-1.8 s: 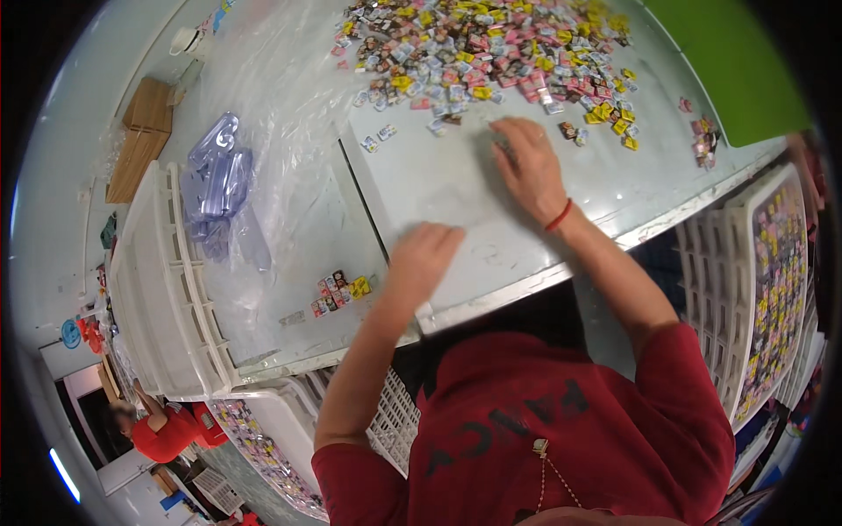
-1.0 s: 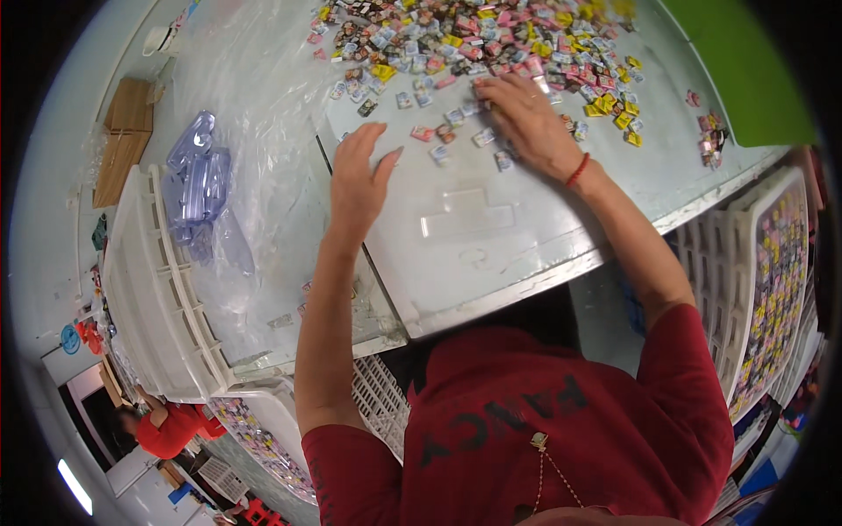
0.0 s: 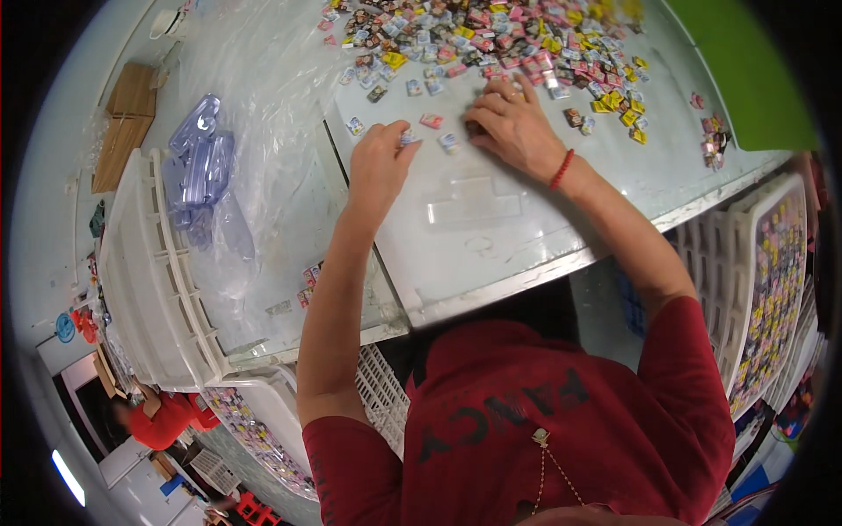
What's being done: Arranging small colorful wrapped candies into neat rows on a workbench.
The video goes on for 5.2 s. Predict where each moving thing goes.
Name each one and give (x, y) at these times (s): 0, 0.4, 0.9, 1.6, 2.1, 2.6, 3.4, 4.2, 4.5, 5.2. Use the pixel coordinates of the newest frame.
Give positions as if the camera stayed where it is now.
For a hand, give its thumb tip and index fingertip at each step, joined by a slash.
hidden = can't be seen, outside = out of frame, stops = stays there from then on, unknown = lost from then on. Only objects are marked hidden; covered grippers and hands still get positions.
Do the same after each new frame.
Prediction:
pink wrapped candy: (432, 121) (433, 121) (430, 150) (435, 144) (434, 141) (424, 160) (430, 156) (430, 156) (430, 156) hidden
light blue wrapped candy: (408, 138) (421, 125) (423, 163) (421, 152) (418, 148) (409, 166) (417, 162) (417, 162) (417, 162) hidden
light blue wrapped candy: (447, 141) (447, 141) (447, 141) (450, 142) (450, 141) (437, 156) (445, 153) (445, 153) (445, 153) (456, 157)
dark brown wrapped candy: (574, 117) (574, 117) (574, 117) (574, 117) (574, 117) (574, 117) hidden (404, 164) (405, 166) hidden
left hand: (415, 145)/(403, 126) (440, 121)/(425, 102) (436, 170)/(430, 139) (422, 165)/(422, 136) (425, 163)/(422, 135) (427, 172)/(427, 140) (567, 128)/(571, 117) (411, 175)/(407, 150) (415, 178)/(404, 144) (469, 162)/(467, 126)
right hand: (479, 140)/(468, 117) (482, 144)/(474, 122) (474, 148)/(466, 129) (468, 147)/(462, 128) (467, 147)/(460, 128) (455, 158)/(450, 143) (607, 119)/(606, 101) (474, 152)/(490, 146) (484, 126)/(479, 109) (509, 154)/(509, 136)

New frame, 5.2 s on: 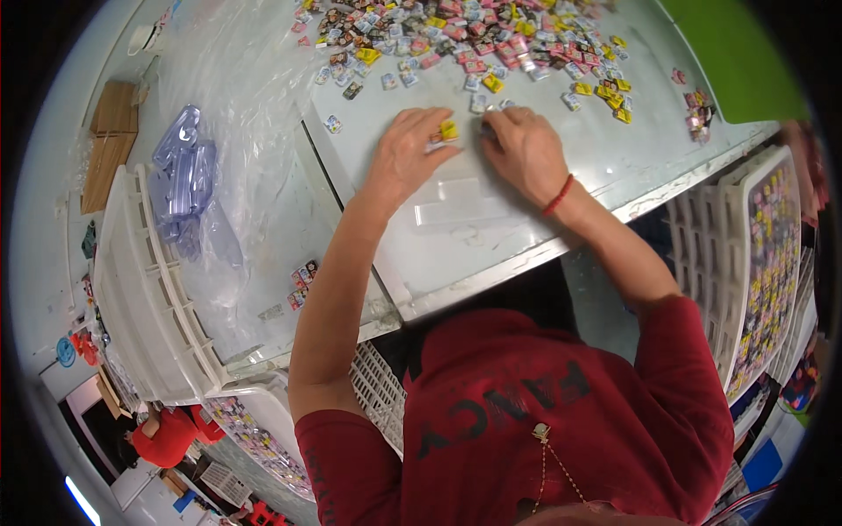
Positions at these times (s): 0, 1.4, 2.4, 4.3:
left hand: (449, 150)/(444, 115) (425, 162)/(421, 137) (420, 163)/(412, 136) (449, 220)/(449, 200)
right hand: (489, 140)/(487, 122) (464, 147)/(449, 112) (450, 145)/(437, 121) (479, 218)/(471, 193)

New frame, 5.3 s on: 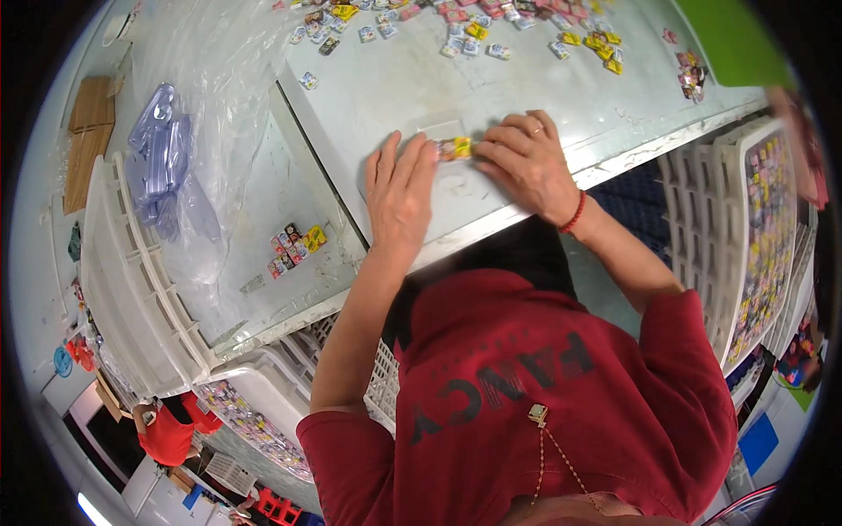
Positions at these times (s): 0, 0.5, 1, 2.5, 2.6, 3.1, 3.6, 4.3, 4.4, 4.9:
clear plastic blister tray: (445, 147) (427, 161) (427, 154) (442, 146) (450, 148) (459, 148) stops
pink wrapped candy: hidden (427, 159) (447, 140) (467, 126) (492, 110) (507, 126) (513, 117) (523, 104) stops
light blue wrapped candy: hidden hidden (416, 158) (437, 142) stops
left hand: (436, 174)/(429, 145) (418, 177)/(399, 148) (409, 174)/(406, 157) (417, 175)/(417, 146) (437, 173)/(434, 136) (462, 173)/(460, 139) (461, 169)/(454, 145) (461, 167)/(456, 141) (462, 167)/(456, 140) (460, 167)/(460, 134)
right hand: (488, 164)/(482, 147) (447, 159)/(441, 140) (454, 151)/(450, 134) (471, 134)/(467, 116) (496, 121)/(493, 101) (509, 138)/(510, 118) (482, 153)/(474, 132) (481, 152)/(476, 134) (482, 149)/(482, 133) (479, 149)/(483, 137)

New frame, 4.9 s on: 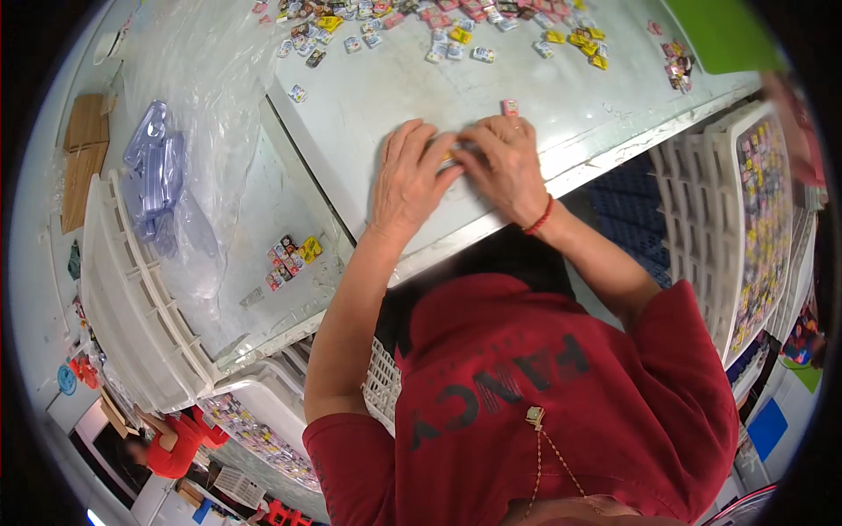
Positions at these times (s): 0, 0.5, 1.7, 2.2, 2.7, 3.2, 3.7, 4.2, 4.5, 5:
clear plastic blister tray: (447, 155) (444, 152) (456, 163) (432, 163) stops
pink wrapped candy: (509, 108) (514, 115) hidden (469, 148) stops
left hand: (451, 172)/(448, 139) (454, 171)/(455, 146) (455, 179)/(456, 133) (430, 78)/(428, 49) (428, 83)/(420, 61) (416, 99)/(407, 77) (436, 83)/(427, 67) (444, 66)/(431, 52) (413, 78)/(404, 64) (408, 93)/(393, 63)
right hand: (468, 153)/(472, 141) (508, 130)/(504, 106) (472, 174)/(467, 143) (475, 43)/(459, 19) (450, 29)/(441, 18) (469, 45)/(459, 33) (473, 94)/(465, 77) (499, 76)/(493, 64) (452, 48)/(435, 38) (436, 69)/(423, 50)

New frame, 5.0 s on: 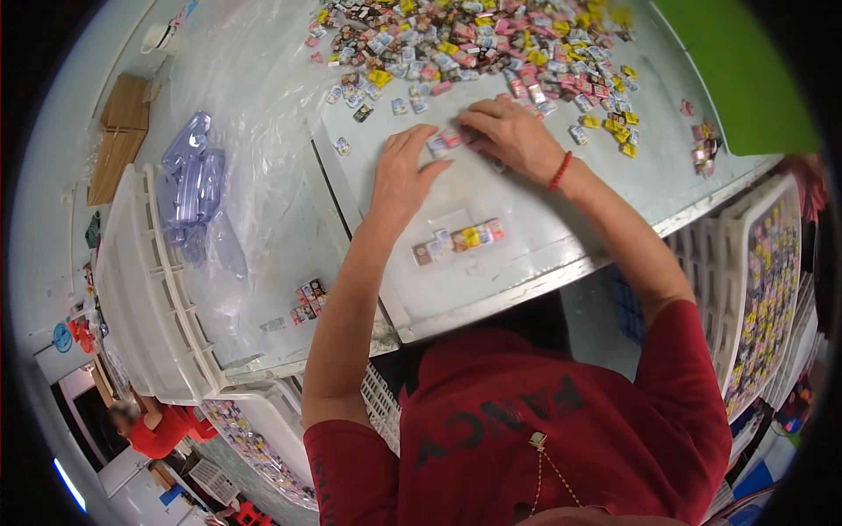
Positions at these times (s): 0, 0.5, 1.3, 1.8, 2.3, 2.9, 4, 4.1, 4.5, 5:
left hand: (445, 161)/(435, 130) (460, 151)/(448, 124) (452, 153)/(443, 133) (434, 138)/(430, 124) (421, 49)/(407, 23) (416, 115)/(414, 103) (441, 80)/(431, 66) (450, 71)/(437, 57) (453, 71)/(448, 67) (439, 106)/(432, 96)
right hand: (474, 140)/(465, 120) (476, 141)/(466, 122) (550, 106)/(551, 85) (499, 108)/(498, 79) (431, 41)/(433, 16) (477, 93)/(471, 75) (526, 200)/(511, 181) (521, 202)/(506, 185) (510, 188)/(502, 170) (515, 202)/(510, 187)

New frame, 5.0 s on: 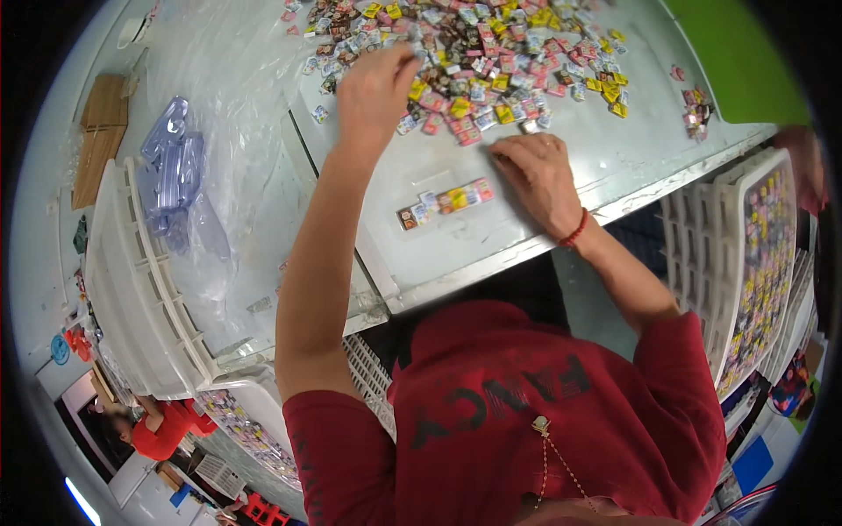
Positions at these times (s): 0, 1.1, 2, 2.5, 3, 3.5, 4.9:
dark wrapped candy: hidden hidden (396, 162) (402, 164) (396, 148) (411, 164) (427, 195)
left hand: (416, 69)/(408, 59) (426, 137)/(433, 122) (394, 172)/(391, 152) (396, 181)/(398, 156) (397, 167)/(387, 140) (403, 183)/(397, 161) (416, 214)/(413, 199)
right hand: (501, 163)/(495, 147) (507, 170)/(499, 145) (439, 147)/(433, 125) (450, 151)/(440, 131) (403, 145)/(404, 138) (410, 147)/(399, 146) (437, 208)/(425, 162)

